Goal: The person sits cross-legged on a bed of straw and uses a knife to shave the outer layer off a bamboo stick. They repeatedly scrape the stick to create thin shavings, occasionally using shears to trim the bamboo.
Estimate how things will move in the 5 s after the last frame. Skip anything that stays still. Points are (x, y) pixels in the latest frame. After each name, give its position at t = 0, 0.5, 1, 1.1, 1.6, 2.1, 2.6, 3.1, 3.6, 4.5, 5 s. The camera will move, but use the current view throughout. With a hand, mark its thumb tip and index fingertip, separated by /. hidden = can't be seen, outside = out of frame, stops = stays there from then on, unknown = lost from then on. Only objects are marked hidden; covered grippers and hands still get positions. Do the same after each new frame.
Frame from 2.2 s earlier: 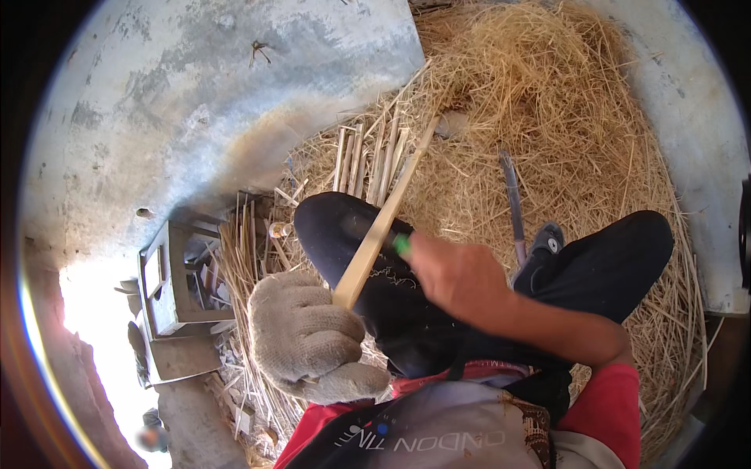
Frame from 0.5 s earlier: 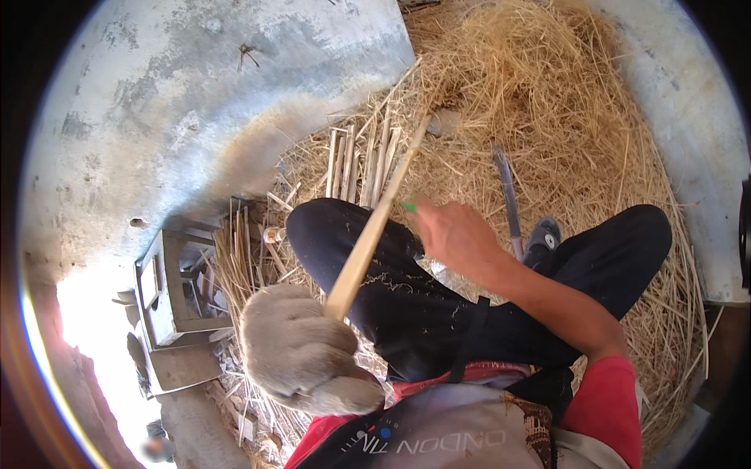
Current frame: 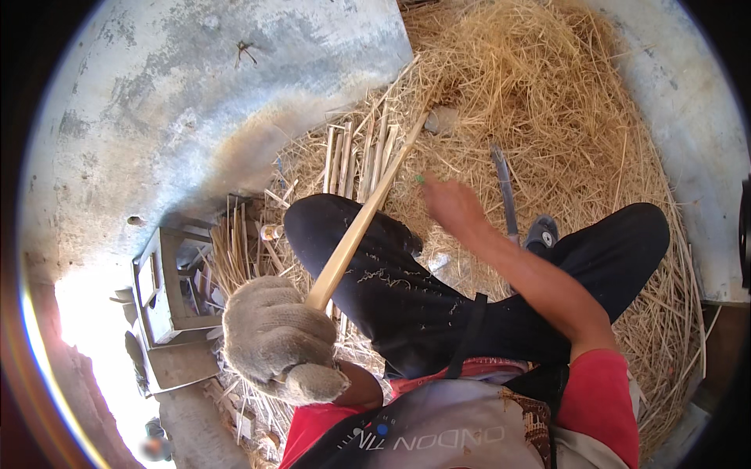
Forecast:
long flat bamboo strip: (367, 212) (351, 210) (362, 206) (354, 209) (360, 210) (355, 213) (344, 209) (340, 218) (350, 218) (357, 219) (354, 223)
green utility knife: (421, 179) (386, 188) (429, 169) (410, 173) (414, 175) (401, 171) (391, 161) (328, 250) (366, 219) (371, 222) (357, 238)
left hand: (359, 398)/(325, 356) (321, 383)/(307, 346) (280, 368)/(289, 324) (282, 366)/(285, 325) (278, 377)/(298, 342) (252, 354)/(282, 329) (208, 314)/(245, 326) (224, 316)/(252, 329) (249, 326)/(265, 333) (287, 349)/(285, 326) (302, 363)/(304, 342)
right hand: (425, 188)/(431, 186) (394, 200)/(402, 198) (423, 177)/(432, 175) (416, 180)/(426, 180) (423, 186)/(425, 184) (415, 181)/(414, 178) (399, 171)/(401, 165) (343, 256)/(361, 251) (373, 229)/(387, 225) (378, 235)/(389, 228) (373, 240)/(387, 232)

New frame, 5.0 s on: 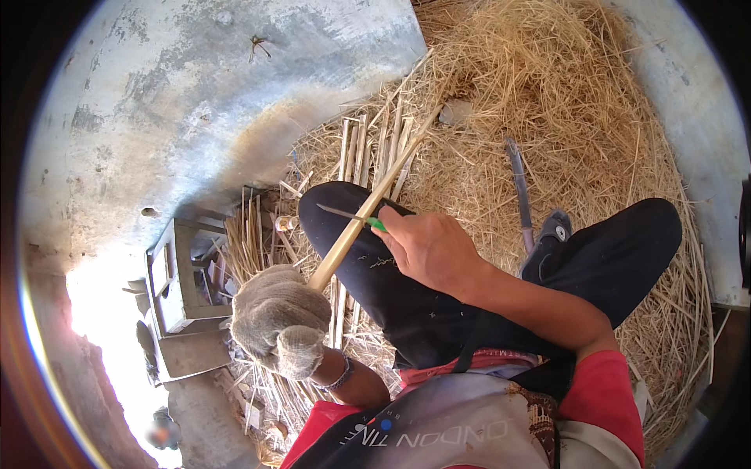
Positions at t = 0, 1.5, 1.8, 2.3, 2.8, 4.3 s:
long flat bamboo strip: (372, 202) (400, 190) (382, 191) (381, 183) (379, 186) (384, 190)
green utility knife: (373, 223) (472, 170) (433, 167) (446, 157) (420, 159) (426, 165)
left hand: (312, 340)/(315, 322) (262, 297)/(300, 316) (270, 309)/(279, 314) (250, 301)/(278, 317) (243, 303)/(291, 323) (248, 297)/(291, 317)
right hand: (390, 225)/(403, 218) (471, 173)/(475, 164) (430, 173)/(436, 171) (448, 170)/(448, 164) (421, 161)/(428, 161) (421, 172)/(430, 172)

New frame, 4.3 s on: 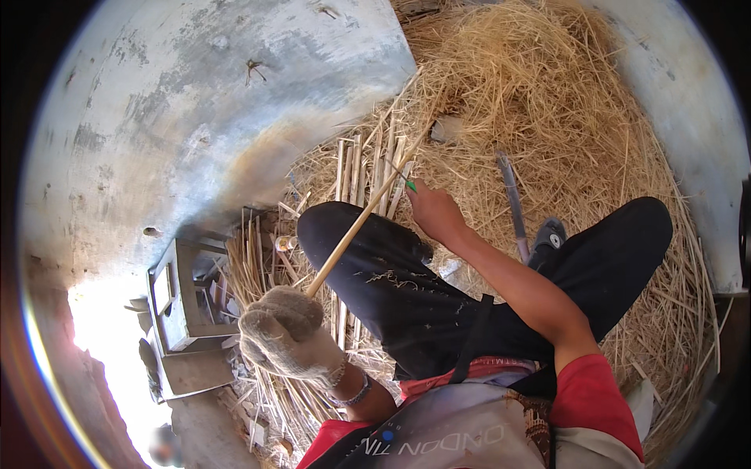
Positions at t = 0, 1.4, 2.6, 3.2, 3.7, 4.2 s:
long flat bamboo strip: (365, 213) (361, 217) (336, 155) (335, 148) (327, 121) (275, 127)
green utility knife: (411, 185) (425, 204) (456, 248) stops
long steel machete: (514, 204) (514, 204) (504, 214) (436, 175) (419, 188) (491, 162)
left hand: (248, 314)/(287, 332) (236, 317)/(284, 326) (196, 230)/(205, 220) (199, 192)/(204, 157) (166, 107)/(210, 132) unknown
right hand: (407, 193)/(416, 191) (430, 213)/(433, 210) (504, 247)/(510, 246) (478, 252)/(484, 248) (464, 243)/(470, 245) (518, 230)/(514, 249)

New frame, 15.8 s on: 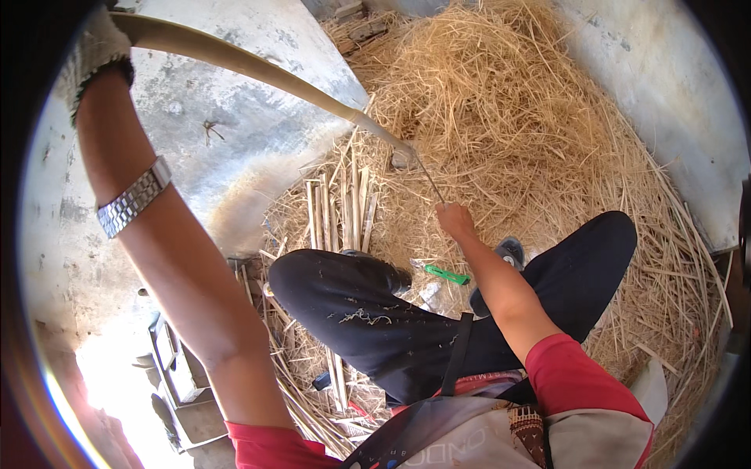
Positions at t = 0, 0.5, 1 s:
long flat bamboo strip: hidden (259, 88) (241, 103)

